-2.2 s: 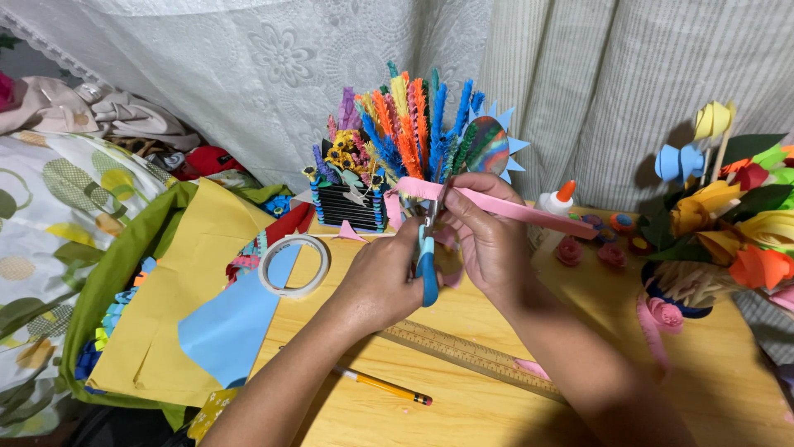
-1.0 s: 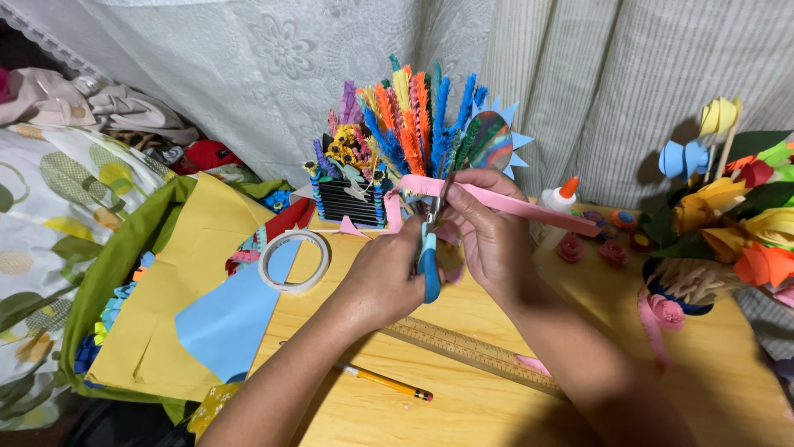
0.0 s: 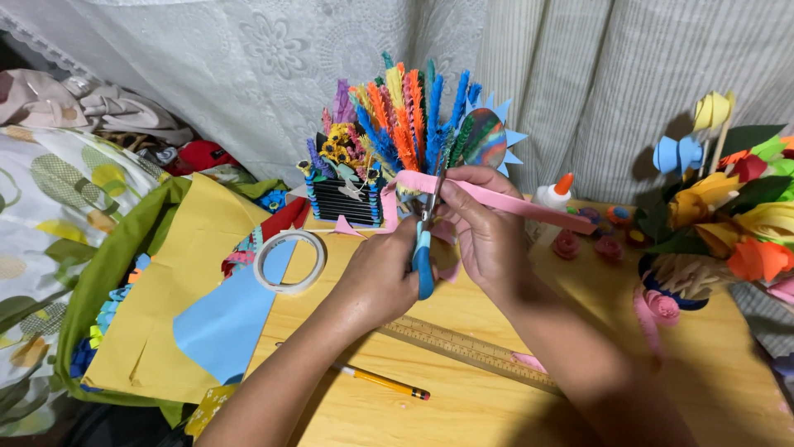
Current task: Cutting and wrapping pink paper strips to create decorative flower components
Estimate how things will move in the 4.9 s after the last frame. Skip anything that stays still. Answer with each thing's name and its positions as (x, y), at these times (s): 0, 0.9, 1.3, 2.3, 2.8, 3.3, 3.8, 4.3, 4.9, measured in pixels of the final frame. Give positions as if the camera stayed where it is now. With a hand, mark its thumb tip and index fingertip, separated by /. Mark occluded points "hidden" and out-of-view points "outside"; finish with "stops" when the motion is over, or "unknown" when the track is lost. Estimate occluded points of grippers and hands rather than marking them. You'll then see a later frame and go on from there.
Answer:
left hand: (436, 261)/(425, 248) (440, 261)/(433, 246) (440, 261)/(431, 248) (435, 262)/(423, 245) (441, 264)/(428, 241) (433, 267)/(426, 243) (450, 282)/(438, 254) (448, 275)/(434, 245) (443, 269)/(433, 247)

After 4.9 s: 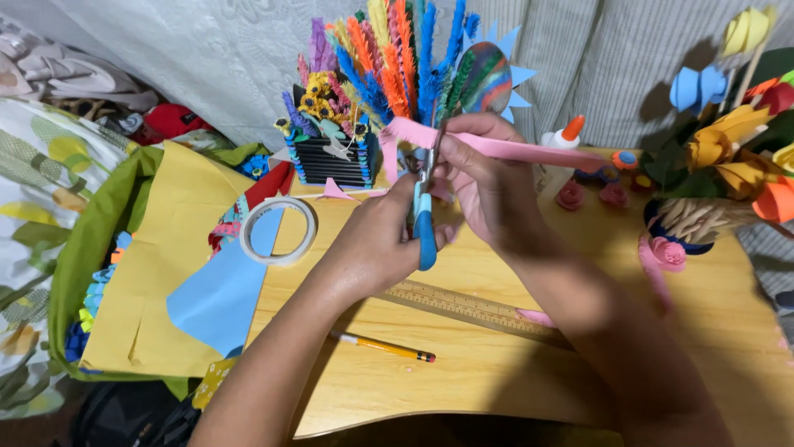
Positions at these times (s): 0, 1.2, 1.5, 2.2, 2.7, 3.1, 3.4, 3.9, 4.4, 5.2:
blue-handled scissors: (424, 200) (472, 233) (476, 234) (487, 232) (486, 232) (488, 232) (485, 232) (485, 231) (486, 233) (485, 239)
pink paper strip: (478, 145) (519, 206) (524, 208) (540, 208) (542, 209) (540, 210) (542, 210) (546, 210) (553, 210) (559, 212)
left hand: (446, 226)/(433, 203) (492, 275)/(475, 238) (495, 273)/(476, 249) (501, 270)/(490, 242) (508, 269)/(487, 242) (509, 271)/(488, 245) (503, 269)/(485, 243) (497, 266)/(488, 238) (495, 267)/(491, 233) (495, 269)/(495, 236)
right hand: (437, 143)/(446, 130) (484, 200)/(488, 188) (488, 198)/(492, 188) (504, 195)/(509, 185) (508, 197)/(515, 186) (508, 196)/(515, 187) (509, 195)/(516, 188) (511, 194)/(518, 186) (513, 193)/(517, 183) (517, 198)/(522, 188)

